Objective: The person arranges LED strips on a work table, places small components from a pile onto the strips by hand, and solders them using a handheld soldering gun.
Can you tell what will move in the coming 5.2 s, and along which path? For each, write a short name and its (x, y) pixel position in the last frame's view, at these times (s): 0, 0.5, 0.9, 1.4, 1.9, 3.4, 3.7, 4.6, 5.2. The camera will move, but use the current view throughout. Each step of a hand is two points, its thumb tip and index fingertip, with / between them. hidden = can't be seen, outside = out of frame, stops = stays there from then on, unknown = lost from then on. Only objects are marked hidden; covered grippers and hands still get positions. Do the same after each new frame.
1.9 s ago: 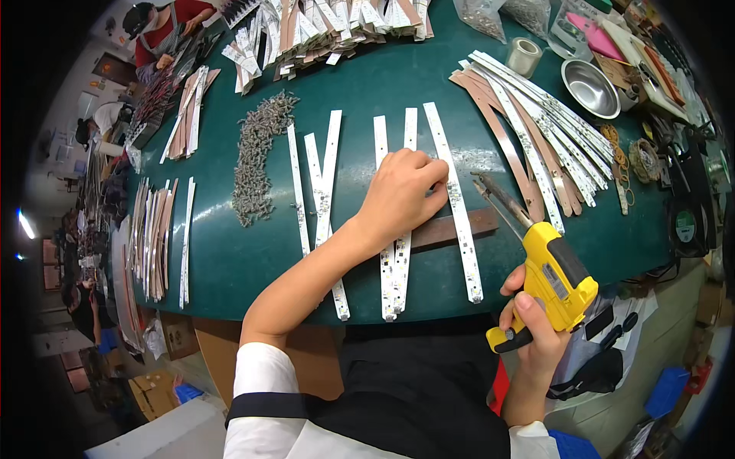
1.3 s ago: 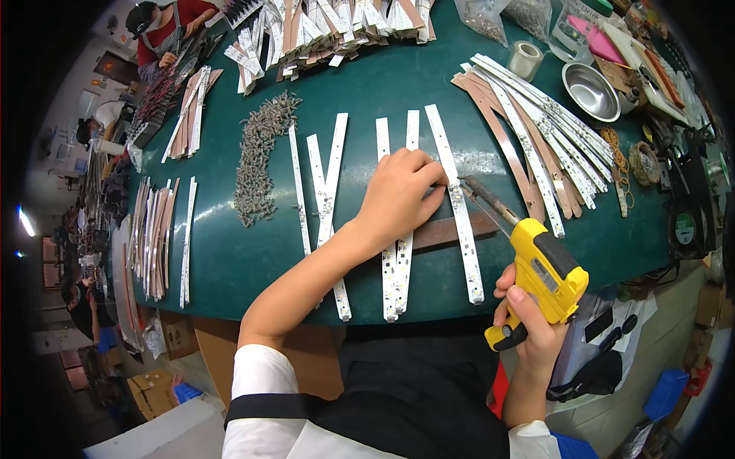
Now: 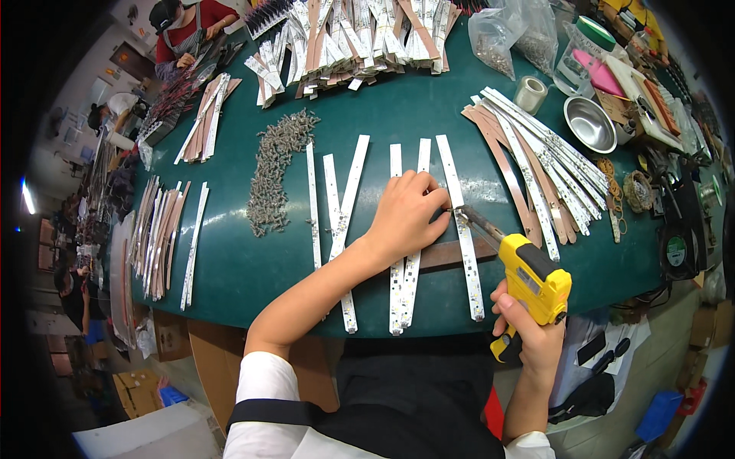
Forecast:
yellow soldering gun: (532, 277) (571, 275) (549, 267) (537, 269) (574, 269) (550, 259) (547, 252) (550, 257) (551, 262)
bunch of three white LED strips: (413, 258) (413, 258) (413, 258) (431, 225) (394, 198) (333, 215) (324, 228) (206, 230) (201, 229)
bunch of three white LED strips: (339, 232) (339, 232) (339, 232) (339, 232) (339, 232) (313, 230) (305, 229) (197, 238) (196, 231)
left hand: (443, 215)/(443, 208) (437, 214)/(438, 204) (375, 304)/(365, 287) (426, 294)/(409, 262) (410, 295)/(393, 255) (321, 279)/(300, 234) (312, 269)/(299, 228) (216, 244)/(190, 232) (313, 129)/(301, 106)
right hand: (505, 297)/(509, 270) (548, 295)/(551, 255) (543, 286)/(531, 244) (525, 292)/(512, 253) (563, 294)/(559, 238) (544, 277)/(533, 253) (539, 274)/(529, 249) (541, 272)/(532, 253) (549, 284)/(533, 254)

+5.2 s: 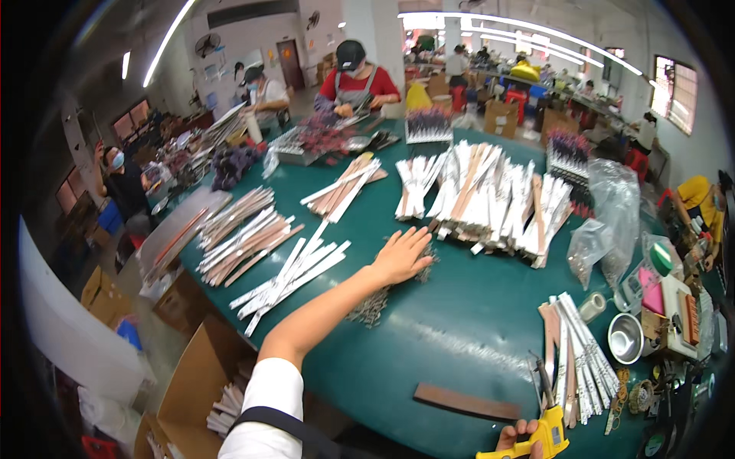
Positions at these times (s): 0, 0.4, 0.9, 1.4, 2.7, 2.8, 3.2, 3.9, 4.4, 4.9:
yellow soldering gun: (550, 431) (556, 422) (599, 447) (597, 454) (599, 456) (600, 456) outside (584, 423) (653, 397) (583, 437)
large bunch of white LED strips: (586, 350) (586, 350) (586, 350) (586, 350) (580, 360) (581, 361) (574, 349) (513, 375) (491, 380) (481, 371)
left hand: (427, 260)/(427, 235) (435, 296)/(436, 263) (411, 321)/(423, 286) (545, 356)/(565, 357) (581, 354)/(594, 354) (584, 355)/(596, 355) (571, 349)/(598, 351) (518, 373)/(539, 376) (489, 387)/(509, 396) (465, 371)/(502, 387)
right hand: (542, 446)/(540, 423) (545, 446)/(544, 424) outside/(597, 441) outside/(607, 430) outside/(609, 434) outside/(609, 434) outside/(607, 438) (559, 424)/(598, 401) (637, 397)/(657, 384) (571, 441)/(581, 417)

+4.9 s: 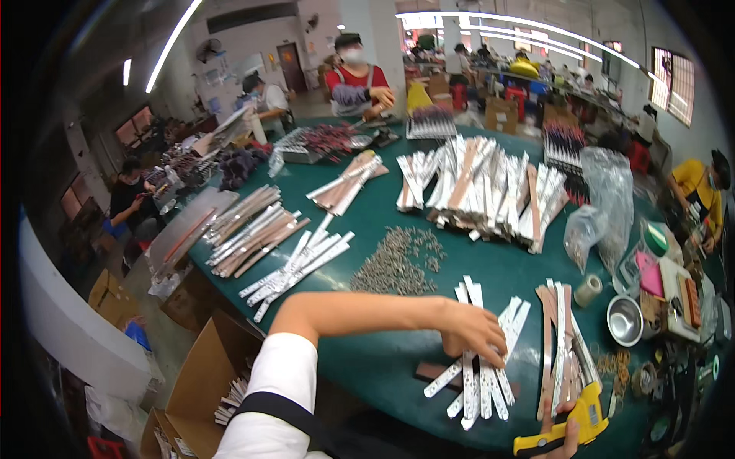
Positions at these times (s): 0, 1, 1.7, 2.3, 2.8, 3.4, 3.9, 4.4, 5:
yellow soldering gun: (586, 415) (565, 417) (581, 427) (597, 448) (570, 424) (535, 417) (542, 426) (546, 429) (545, 434)
tan rubber band: hidden (494, 357) (506, 363) (616, 340) hidden hidden hidden hidden hidden
left hand: (465, 351)/(502, 365) (448, 351)/(461, 360) (504, 366)/(514, 361) (611, 346)/(618, 332) (439, 376)/(460, 368) (437, 407)/(462, 381) (462, 402)/(489, 379) (473, 408)/(501, 383) (486, 405)/(512, 380)
right hand: (573, 419)/(582, 396) (550, 427)/(561, 397) (572, 439)/(580, 412) outside/(610, 426) (549, 442)/(568, 402) (515, 433)/(528, 397) (523, 443)/(532, 410) (525, 445)/(527, 421) (521, 447)/(532, 420)

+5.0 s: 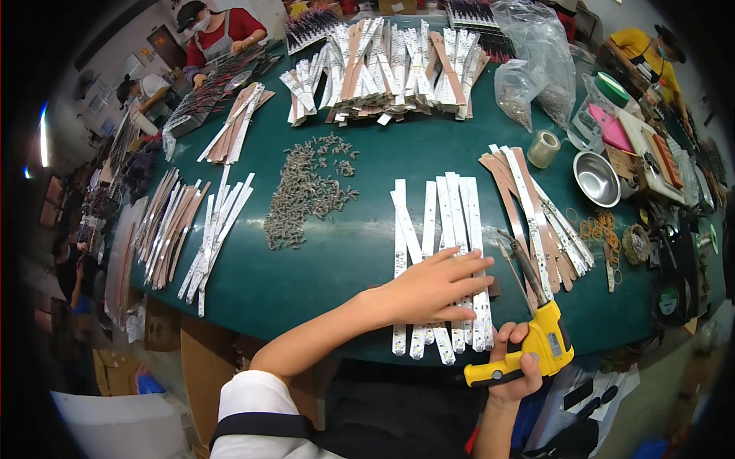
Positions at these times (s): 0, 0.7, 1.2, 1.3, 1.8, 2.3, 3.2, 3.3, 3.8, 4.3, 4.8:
yellow soldering gun: (548, 337) (555, 337) (552, 339) (552, 335) (559, 342) (557, 337) (563, 365) (564, 371) (568, 370) (569, 370) (526, 380)
left hand: (468, 316)/(488, 279) (472, 337)/(500, 297) (471, 349)/(493, 300) (475, 343)/(494, 295) (483, 322)/(498, 286) (440, 307)/(447, 276) (404, 281)/(423, 272) (410, 289)/(428, 285) (372, 290)/(382, 284) (399, 292)/(409, 275) (426, 303)/(431, 276)
right hand: (525, 359)/(528, 322) (536, 357)/(536, 323) (534, 355)/(533, 324) (532, 355)/(533, 319) (539, 360)/(547, 321) (538, 356)/(544, 317) (544, 380)/(551, 345) (545, 386)/(548, 358) (547, 387)/(551, 357) (548, 388)/(553, 355) (502, 400)/(517, 346)

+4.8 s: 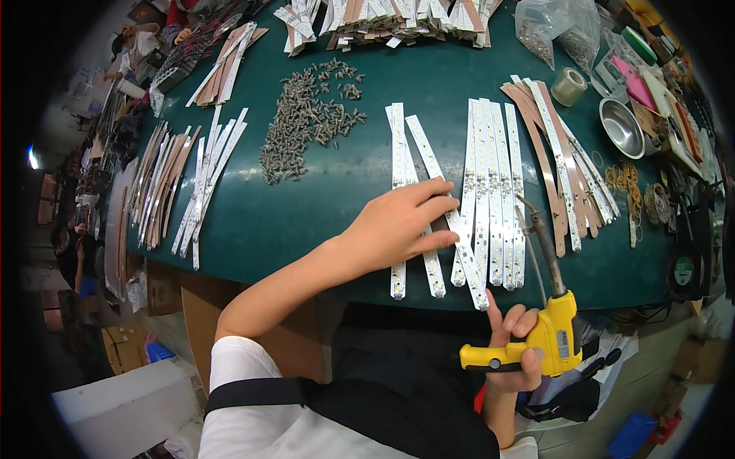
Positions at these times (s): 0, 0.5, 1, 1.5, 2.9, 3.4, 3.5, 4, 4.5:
yellow soldering gun: (556, 334) (536, 329) (529, 318) (545, 329) (560, 343) (600, 319) (606, 315) (608, 337) (601, 323)
left hand: (447, 239)/(453, 209) (405, 220)/(401, 184) (438, 245)/(457, 221) (427, 241)/(453, 238) (437, 234)/(463, 188) (496, 233)/(515, 185) (488, 231)/(506, 181) (507, 218)/(523, 173) (431, 213)/(412, 146)
right hand: (530, 354)/(545, 294) (505, 357)/(516, 294) (501, 342)/(504, 294) (517, 353)/(531, 295) (535, 365)/(547, 307) (591, 348)/(601, 299) (590, 347)/(595, 305) (585, 350)/(595, 316) (581, 339)/(588, 296)

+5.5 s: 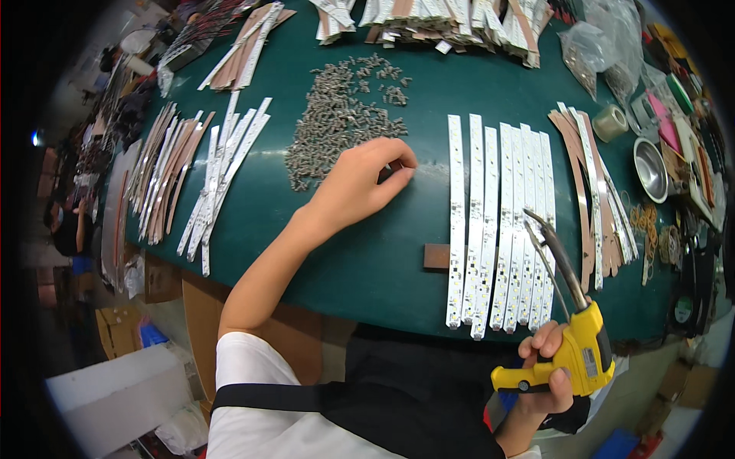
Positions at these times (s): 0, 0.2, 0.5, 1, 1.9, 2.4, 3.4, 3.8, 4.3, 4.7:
yellow soldering gun: (582, 347) (567, 329) (545, 310) (534, 304) (528, 297) (536, 301) (569, 313) (573, 321) (566, 319) (562, 315)
small dark electronic component: (413, 169) (444, 184) (449, 194) (451, 202) (446, 202) (445, 201) (446, 202) (446, 202) hidden hidden
small dark electronic component: hidden hidden hidden hidden hidden hidden hidden (391, 147) (465, 189) (468, 196)
left hand: (405, 174)/(407, 166) (436, 191)/(439, 183) (440, 198)/(447, 188) (441, 203)/(446, 197) (439, 204)/(442, 196) (436, 206)/(439, 196) (397, 145)/(404, 134) (386, 152)/(389, 144) (456, 191)/(461, 182) (457, 198)/(464, 192)
right hand: (559, 375)/(571, 310) (538, 358)/(539, 302) (511, 339)/(516, 294) (500, 324)/(508, 284) (492, 320)/(502, 284) (494, 322)/(508, 280) (536, 335)/(552, 289) (538, 340)/(555, 295) (532, 336)/(546, 293) (525, 335)/(544, 291)

